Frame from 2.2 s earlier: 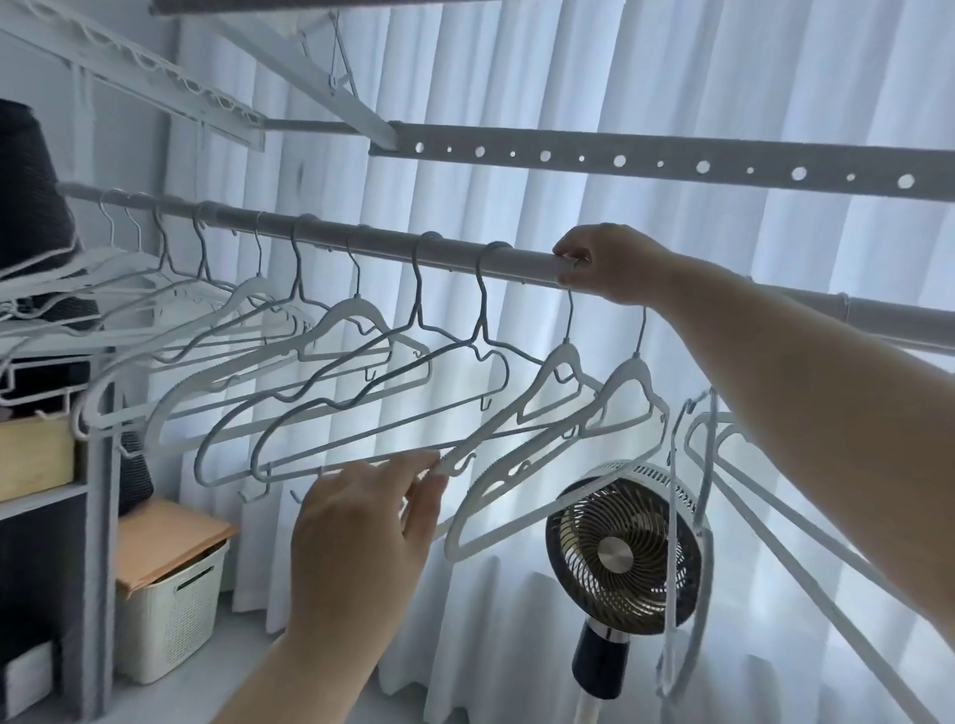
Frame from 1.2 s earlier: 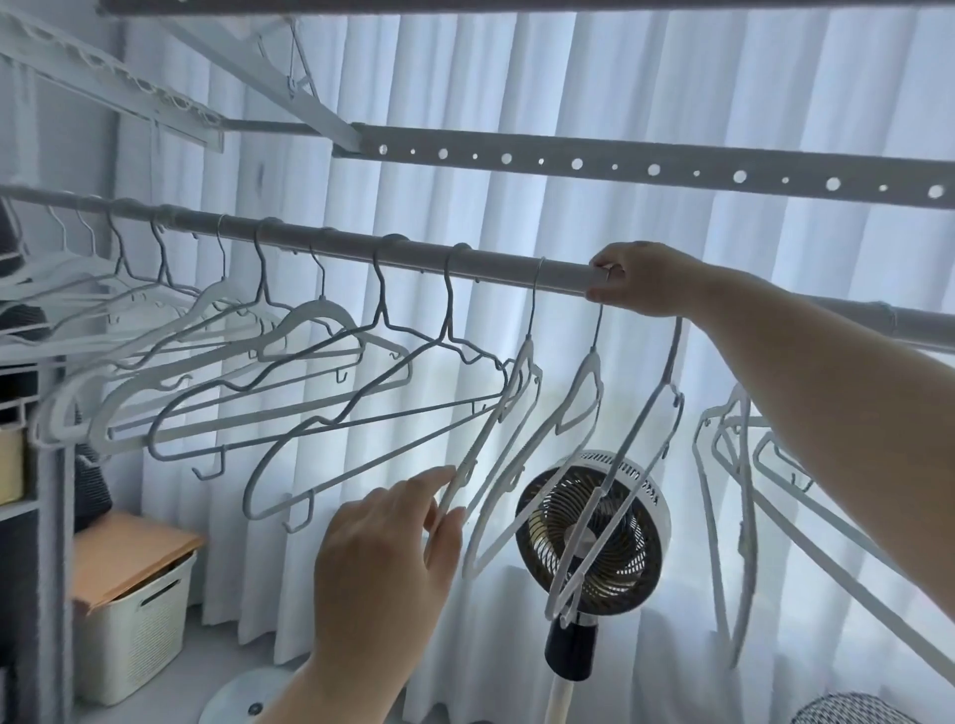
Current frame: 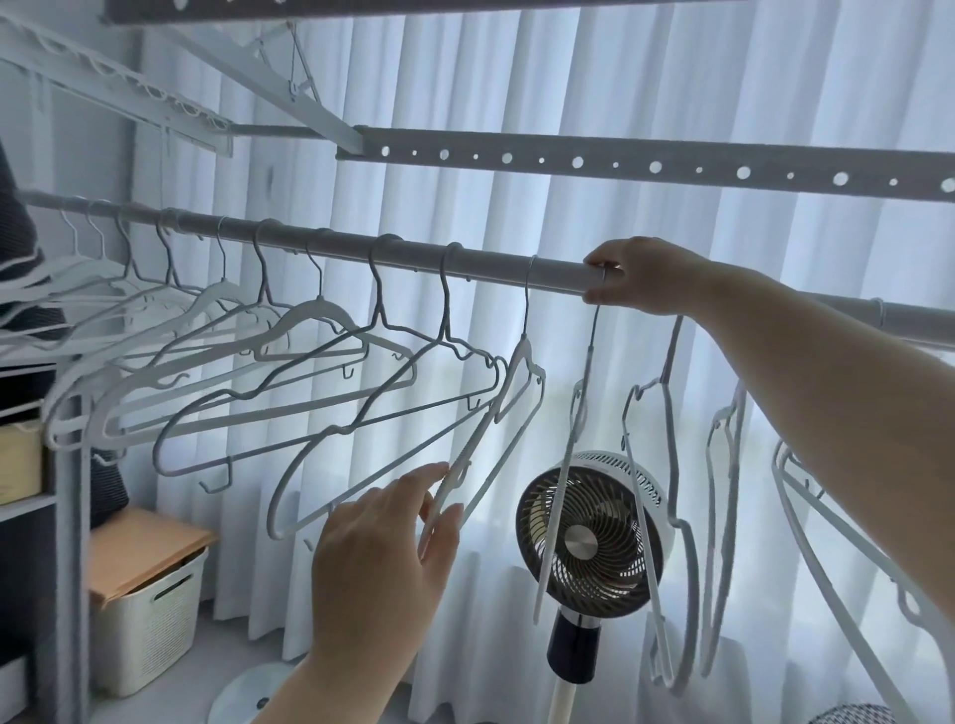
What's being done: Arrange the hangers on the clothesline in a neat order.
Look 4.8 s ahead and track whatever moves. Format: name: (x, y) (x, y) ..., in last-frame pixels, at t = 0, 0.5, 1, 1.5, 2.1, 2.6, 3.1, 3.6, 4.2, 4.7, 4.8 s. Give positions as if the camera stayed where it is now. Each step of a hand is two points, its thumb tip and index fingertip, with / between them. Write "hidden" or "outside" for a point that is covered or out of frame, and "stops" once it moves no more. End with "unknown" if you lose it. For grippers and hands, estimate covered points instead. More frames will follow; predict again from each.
white plastic hanger: (567, 463) (523, 452) (523, 452) (523, 452) (523, 452) (523, 452) (523, 452) (523, 452) (523, 452) hidden hidden
white plastic hanger: (494, 421) (524, 451) stops
gray wire hanger: (400, 425) (400, 425) (400, 425) (376, 408) (398, 415) (422, 437) (434, 444) (433, 447) (445, 456) stops
gray wire hanger: (306, 396) (306, 396) (306, 396) (306, 396) (306, 396) (306, 396) (320, 387) (308, 391) (275, 389) (273, 407) (276, 410)
left hand: (456, 509)/(448, 474) (446, 496)/(413, 461) (302, 463)/(305, 430) (267, 473)/(275, 499) (306, 507)/(327, 513) (233, 392)/(252, 381) (270, 413)/(288, 379) (295, 426)/(304, 378) (266, 442)/(303, 389) (230, 430)/(215, 381) (221, 409)/(221, 364)
right hand: (582, 290)/(583, 265) (573, 273)/(572, 239) (460, 255)/(467, 228) (433, 257)/(443, 241) (431, 256)/(435, 241) (433, 257)/(437, 240) (440, 256)/(441, 243) (436, 258)/(438, 243) (426, 256)/(434, 228) (374, 252)/(372, 218) (370, 250)/(371, 217)

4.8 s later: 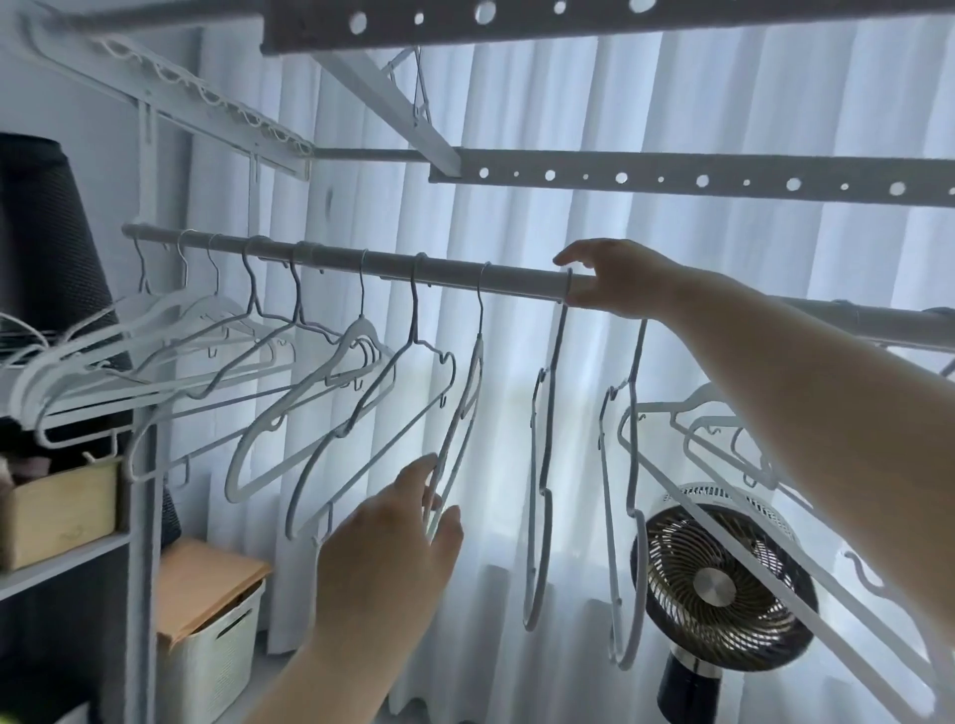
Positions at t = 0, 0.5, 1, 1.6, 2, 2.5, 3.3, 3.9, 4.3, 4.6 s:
gray wire hanger: (540, 485) (520, 468) (532, 471) (452, 463) stops
white plastic hanger: (460, 425) (456, 420) (448, 419) (452, 439) (452, 439) (452, 439) (452, 439) (448, 443) stops
gray wire hanger: (373, 425) (373, 425) (373, 425) (373, 425) (320, 402) (331, 400) (341, 403) (329, 422) stops
left hand: (456, 480)/(440, 425) (418, 468)/(420, 433) (451, 457)/(417, 414) (311, 471)/(278, 422) (279, 467)/(275, 424) (253, 448)/(260, 467) (294, 476)/(302, 484) (362, 509)/(350, 511) (394, 521)/(382, 535) (410, 528)/(399, 539)
right hand: (563, 289)/(552, 251) (553, 288)/(550, 264) (547, 285)/(547, 256) (477, 285)/(477, 252) (431, 269)/(443, 239) (397, 267)/(415, 245) (400, 276)/(419, 245) (456, 275)/(471, 265) (465, 275)/(472, 262) (466, 279)/(473, 264)

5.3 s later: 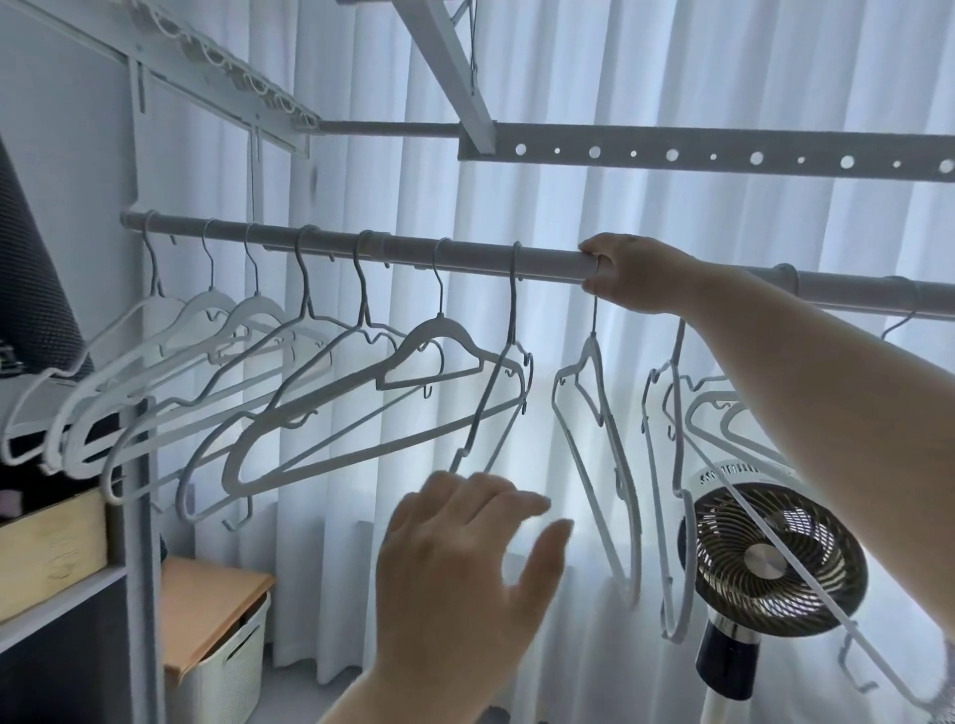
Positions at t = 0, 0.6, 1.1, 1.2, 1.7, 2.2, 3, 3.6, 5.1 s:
white plastic hanger: (600, 455) (584, 471) stops
white plastic hanger: (388, 403) (388, 403) (391, 409) (396, 403) (383, 402) (408, 401) (388, 419) stops
gray wire hanger: (298, 411) (298, 411) (298, 411) (298, 411) (298, 411) (298, 411) (298, 411) (298, 411) (321, 410)
left hand: (565, 507)/(545, 508) (318, 458)/(278, 430) (335, 515)/(328, 492) (346, 522)/(340, 492) (288, 451)/(302, 455) (356, 483)/(362, 486) (258, 425)/(286, 419) (184, 434)/(194, 423) (241, 470)/(286, 488)
right hand: (586, 275)/(580, 251) (549, 265)/(547, 228) (481, 263)/(482, 229) (473, 258)/(469, 226) (430, 247)/(431, 243) (427, 251)/(431, 248) (419, 246)/(424, 223) (365, 242)/(376, 216) (353, 244)/(354, 224)

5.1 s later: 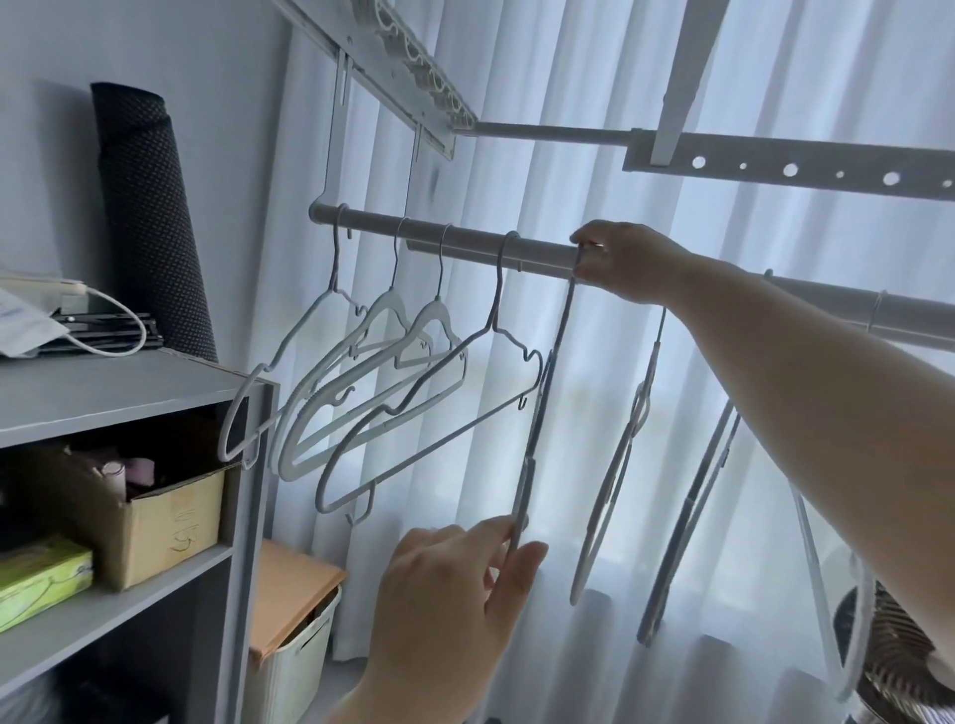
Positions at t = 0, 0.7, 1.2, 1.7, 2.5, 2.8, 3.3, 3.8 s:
gray wire hanger: (534, 440) (536, 449) (533, 446) (536, 463) stops
gray wire hanger: (440, 411) (471, 409) (474, 410) (442, 429) stops
gray wire hanger: (291, 370) (291, 370) (291, 370) (291, 370) (291, 370) (291, 370) (270, 347) (266, 344)
left hand: (536, 523)/(534, 537) (439, 481)/(419, 460) (436, 461)/(413, 451) (383, 445)/(360, 431) (267, 381)/(279, 355) (246, 376)/(256, 343) (233, 389)/(247, 369) (194, 371)/(229, 373)
right hand: (578, 258)/(570, 235) (580, 261)/(575, 232) (584, 263)/(580, 234) (584, 255)/(577, 219) (445, 235)/(451, 208) (445, 234)/(449, 210) (347, 214)/(356, 192) (331, 209)/(343, 202)

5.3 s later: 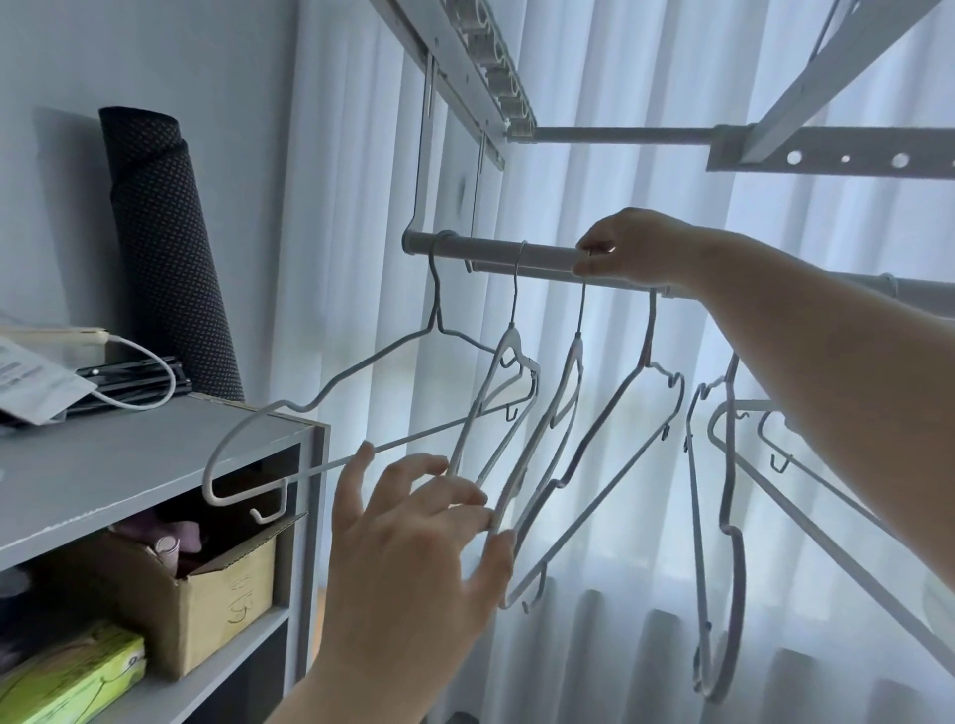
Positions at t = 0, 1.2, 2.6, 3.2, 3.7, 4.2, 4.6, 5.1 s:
white plastic hanger: (545, 440) (549, 436) (583, 468) stops
white plastic hanger: (492, 411) (492, 411) (492, 411) (492, 411) (492, 411) (492, 411) (492, 411) (527, 456)
gray wire hanger: (380, 411) (380, 411) (380, 411) (380, 411) (409, 434) (435, 441) (390, 450) (390, 450)
left hand: (508, 527)/(492, 539) (517, 524)/(500, 534) (541, 517)/(522, 473) (543, 524)/(503, 459) (478, 558)/(432, 467) (414, 537)/(401, 499) (621, 645)/(549, 557) (567, 591)/(569, 542)
right hand: (569, 263)/(575, 253) (579, 263)/(574, 252) (579, 260)/(577, 241) (602, 273)/(601, 229) (648, 436)/(634, 386) (806, 717)/(792, 552) outside/(882, 630) (762, 665)/(862, 629)

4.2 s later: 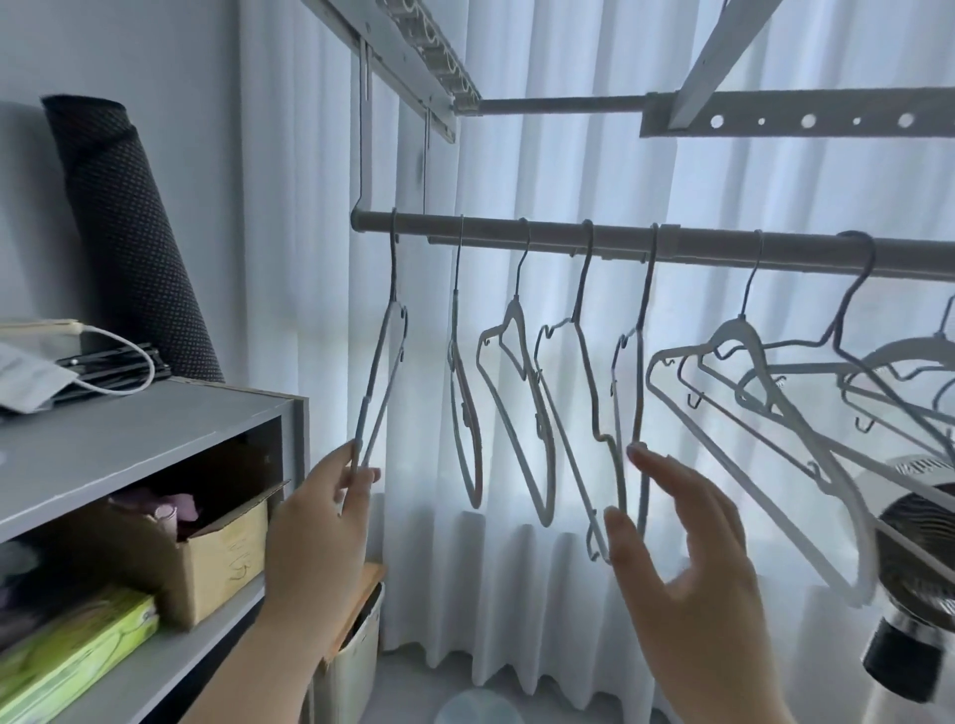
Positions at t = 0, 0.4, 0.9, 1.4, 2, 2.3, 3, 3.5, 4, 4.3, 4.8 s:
gray wire hanger: (630, 425) (630, 425) (630, 443) (629, 439) (612, 442) (615, 438) (627, 438) (594, 436) stops
gray wire hanger: (582, 425) (582, 425) (582, 425) (582, 425) (582, 425) (582, 425) (582, 425) (582, 425) (582, 425) (582, 425) (554, 433)
white plastic hanger: (464, 400) (464, 400) (466, 401) (453, 394) (452, 397) (459, 394) (447, 387) (424, 386) stops
gray wire hanger: (379, 388) (316, 377) (316, 377) (316, 377) (316, 377) (316, 377) (316, 377) (316, 377) (333, 383) stops
left hand: (371, 468)/(361, 442) (505, 511)/(456, 459) (489, 496)/(483, 455) (446, 499)/(437, 460) (461, 501)/(450, 460) (461, 504)/(448, 463) (447, 493)/(439, 457) (348, 458)/(301, 412) (345, 462)/(340, 425) (372, 452)/(369, 424) (444, 461)/(387, 401)
right hand: (615, 537)/(621, 438) (621, 579)/(656, 475) (618, 526)/(674, 489) (617, 539)/(653, 511) (598, 531)/(611, 498) (603, 567)/(603, 494) (597, 534)/(605, 513) (623, 543)/(641, 474) (546, 562)/(544, 489) (532, 546)/(539, 496) (531, 533)/(549, 477)

